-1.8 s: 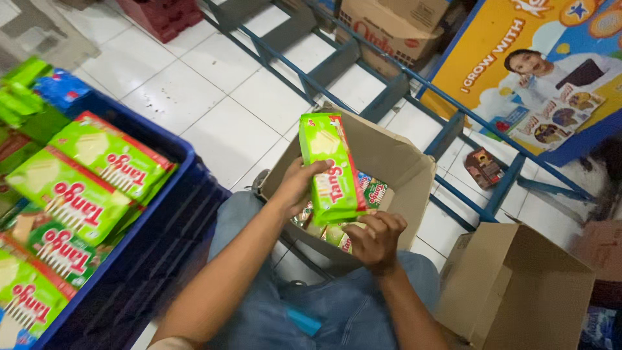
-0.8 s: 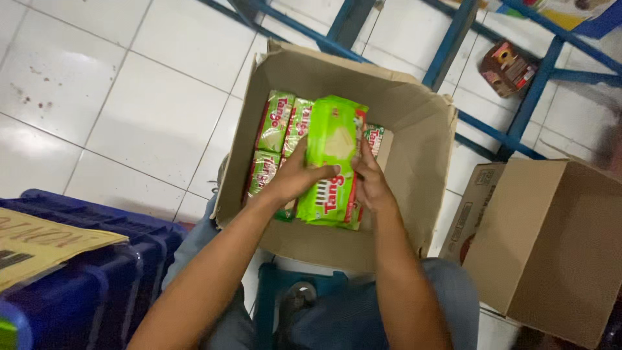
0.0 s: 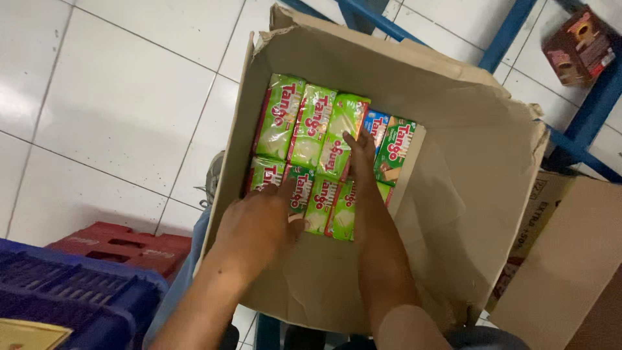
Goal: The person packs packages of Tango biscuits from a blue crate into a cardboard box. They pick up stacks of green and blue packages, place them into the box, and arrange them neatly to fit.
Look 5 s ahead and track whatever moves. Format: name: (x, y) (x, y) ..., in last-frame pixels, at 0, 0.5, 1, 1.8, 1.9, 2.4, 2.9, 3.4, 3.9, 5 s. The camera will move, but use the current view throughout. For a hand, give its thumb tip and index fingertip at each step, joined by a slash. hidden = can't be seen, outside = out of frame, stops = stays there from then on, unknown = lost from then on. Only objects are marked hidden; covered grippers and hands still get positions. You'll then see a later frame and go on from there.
left hand: (300, 222)/(291, 181) (306, 227)/(301, 187) (309, 230)/(305, 196) (308, 230)/(300, 197) (308, 228)/(300, 197) (310, 233)/(303, 197) (311, 231)/(304, 197) (314, 231)/(306, 197) (310, 232)/(304, 197) (305, 234)/(297, 195)
right hand: (345, 133)/(364, 130) (331, 150)/(364, 132) (326, 170)/(330, 143) (329, 174)/(337, 140) (329, 176)/(330, 144) (323, 174)/(322, 140) (325, 172)/(324, 140) (339, 170)/(324, 143) (338, 176)/(321, 145) (334, 168)/(319, 145)

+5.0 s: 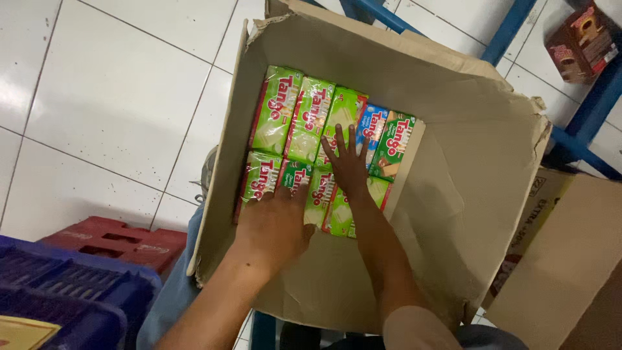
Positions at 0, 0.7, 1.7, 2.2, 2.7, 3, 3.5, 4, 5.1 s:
stack of light green Tango packs: (343, 126) (344, 126) (342, 113) stops
left hand: (310, 226)/(302, 187) (315, 223)/(306, 184) outside outside outside unknown

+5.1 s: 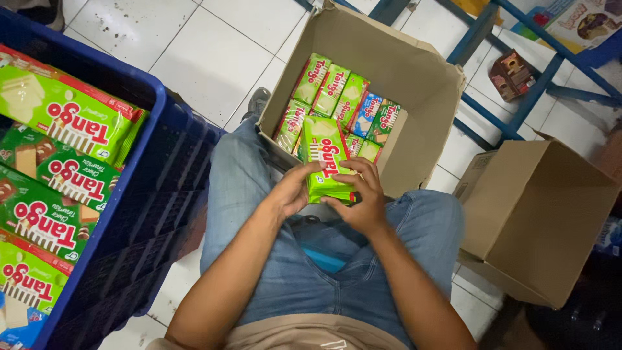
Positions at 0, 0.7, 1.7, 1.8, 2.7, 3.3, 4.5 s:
stack of light green Tango packs: (328, 160) (322, 152) (393, 88) (382, 99) (327, 154) (309, 120) (337, 136)
left hand: (330, 162)/(334, 163) (312, 138)/(309, 141) (329, 74)/(328, 68) (331, 69)/(326, 60) (305, 89)/(293, 73) (271, 72)/(245, 44) (240, 200)/(243, 184)
right hand: (322, 198)/(332, 177) (342, 198)/(346, 188) (409, 89)/(401, 85) (393, 96)/(389, 92) (333, 148)/(338, 147) (300, 118)/(325, 95) (272, 155)/(269, 137)

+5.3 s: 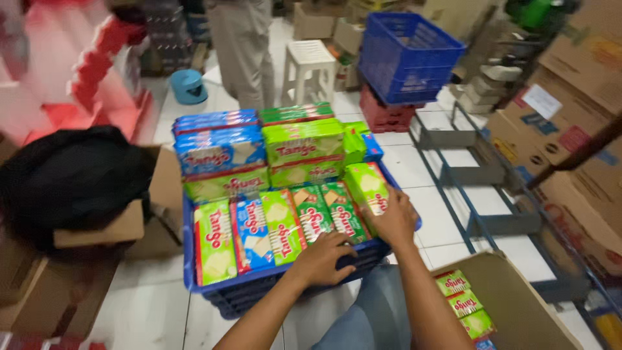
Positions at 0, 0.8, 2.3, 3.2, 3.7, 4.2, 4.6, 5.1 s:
stack of light green Tango packs: (369, 192) (363, 179) outside (476, 301) (492, 341) outside stops
left hand: (354, 271)/(355, 258) (350, 258)/(351, 245) (495, 316)/(492, 289) (430, 317)/(437, 287) (448, 339)/(455, 317) (446, 349)/(446, 348) (290, 331)/(281, 298) (265, 268)/(259, 244)
right hand: (364, 209)/(388, 186) (358, 200)/(383, 170) outside (466, 298)/(484, 291) (491, 341)/(506, 339) (460, 321)/(468, 330) (334, 316)/(330, 290) (323, 319)/(318, 294)

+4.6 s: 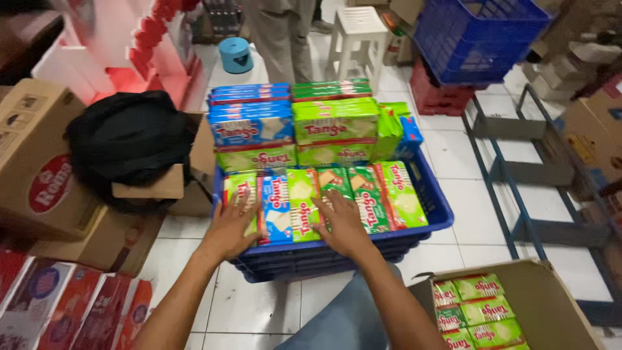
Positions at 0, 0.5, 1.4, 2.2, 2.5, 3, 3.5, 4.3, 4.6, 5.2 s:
stack of blue Tango packs: (252, 123) (252, 123) (249, 124) (410, 226) (547, 335) outside (434, 340) (443, 341) outside outside
left hand: (264, 235)/(260, 203) (242, 165)/(238, 138) (246, 145)/(239, 106) (385, 250)/(386, 190) outside/(540, 290) (509, 348)/(506, 338) (496, 341)/(489, 331) (487, 337)/(481, 332) (503, 349)/(495, 345) (507, 349)/(498, 346)
right hand: (312, 227)/(311, 201) (301, 230)/(301, 209) (304, 230)/(303, 208) (428, 268)/(458, 229) (548, 346)/outside outside (452, 341)/(455, 346) (447, 335)/(480, 349) outside outside

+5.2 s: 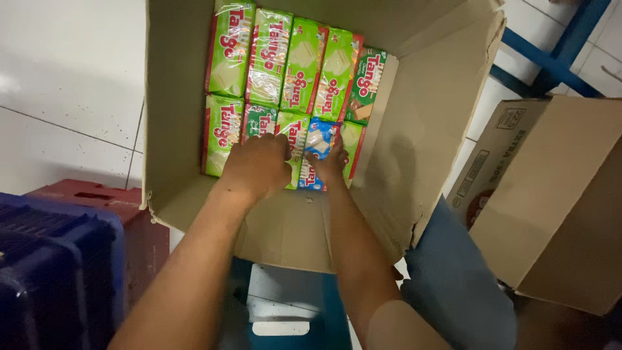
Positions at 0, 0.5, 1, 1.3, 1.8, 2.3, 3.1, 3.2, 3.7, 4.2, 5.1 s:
stack of blue Tango packs: (319, 154) (334, 167) (301, 176) stops
stack of light green Tango packs: hidden hidden hidden hidden hidden outside outside hidden outside (315, 116) (339, 87)
left hand: (287, 163)/(282, 162) (293, 153)/(288, 147) (187, 237)/(175, 213) outside unknown
right hand: (304, 154)/(341, 137) (328, 168)/(362, 168) (243, 167)/(271, 131) outside outside outside outside outside (93, 313)/(82, 270) (390, 134)/(397, 123) (398, 69)/(393, 61)

